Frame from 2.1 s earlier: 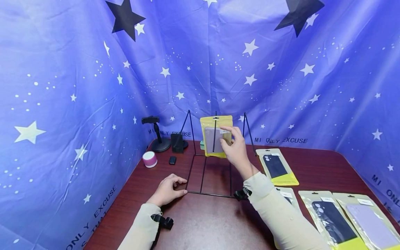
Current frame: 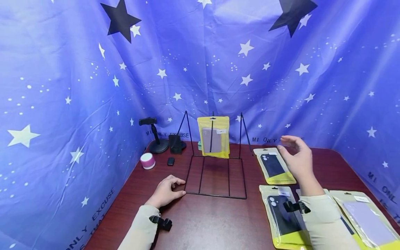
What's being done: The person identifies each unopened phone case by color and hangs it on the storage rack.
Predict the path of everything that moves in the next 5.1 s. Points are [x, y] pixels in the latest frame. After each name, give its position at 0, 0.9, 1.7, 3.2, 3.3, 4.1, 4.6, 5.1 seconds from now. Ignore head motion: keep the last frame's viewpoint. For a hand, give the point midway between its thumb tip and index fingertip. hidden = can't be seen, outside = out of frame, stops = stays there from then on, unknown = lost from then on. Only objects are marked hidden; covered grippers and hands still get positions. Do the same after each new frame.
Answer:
black phone case in yellow pouch: [273, 165] [273, 165] [273, 165] [274, 164] [275, 163] [282, 149] [289, 142] [295, 139]
right hand: [285, 142] [298, 147] [288, 161] [287, 166] [287, 165] [291, 153] [294, 144] [303, 136]

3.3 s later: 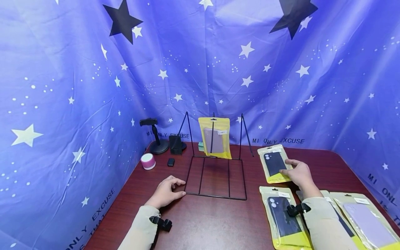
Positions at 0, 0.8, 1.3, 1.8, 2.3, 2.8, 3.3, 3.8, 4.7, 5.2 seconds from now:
black phone case in yellow pouch: [276, 164] [283, 150] [290, 143] [296, 140] [299, 137] [311, 143] [304, 151] [290, 167] [263, 184] [258, 181]
right hand: [288, 166] [292, 154] [294, 146] [303, 138] [310, 134] [327, 131] [320, 140] [299, 155] [271, 173] [265, 172]

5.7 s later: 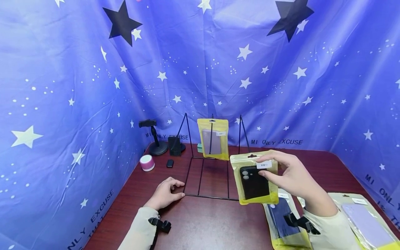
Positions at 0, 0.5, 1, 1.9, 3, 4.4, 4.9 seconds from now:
black phone case in yellow pouch: [255, 178] [250, 172] [247, 164] [246, 147] [242, 137] stops
right hand: [262, 169] [258, 164] [257, 155] [256, 139] [251, 127] [255, 130] [266, 137]

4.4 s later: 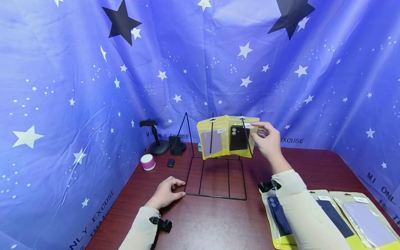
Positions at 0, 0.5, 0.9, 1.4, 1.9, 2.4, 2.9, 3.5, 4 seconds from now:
right hand: [255, 129] [266, 136] [276, 147] [293, 159] [320, 169] [341, 179] [358, 188] [361, 193] [362, 194]

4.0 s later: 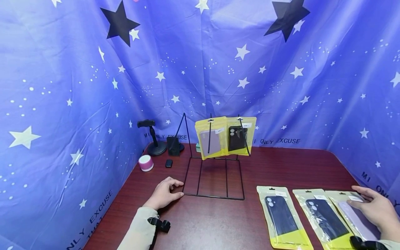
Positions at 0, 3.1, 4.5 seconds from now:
purple phone case in yellow pouch: [361, 221] [361, 217] [364, 198]
right hand: [356, 193] [357, 196] [365, 177]

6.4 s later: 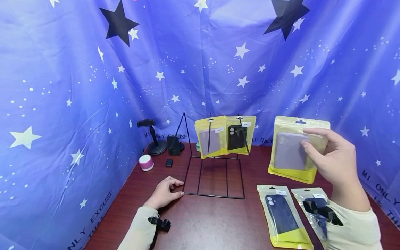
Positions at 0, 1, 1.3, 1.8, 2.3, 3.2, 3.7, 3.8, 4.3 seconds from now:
purple phone case in yellow pouch: [298, 149] [277, 155] [261, 159] [237, 169] [224, 173] [212, 171] [210, 166] [210, 165] [210, 159]
right hand: [310, 137] [288, 144] [271, 150] [245, 162] [231, 166] [217, 162] [217, 158] [218, 156] [217, 150]

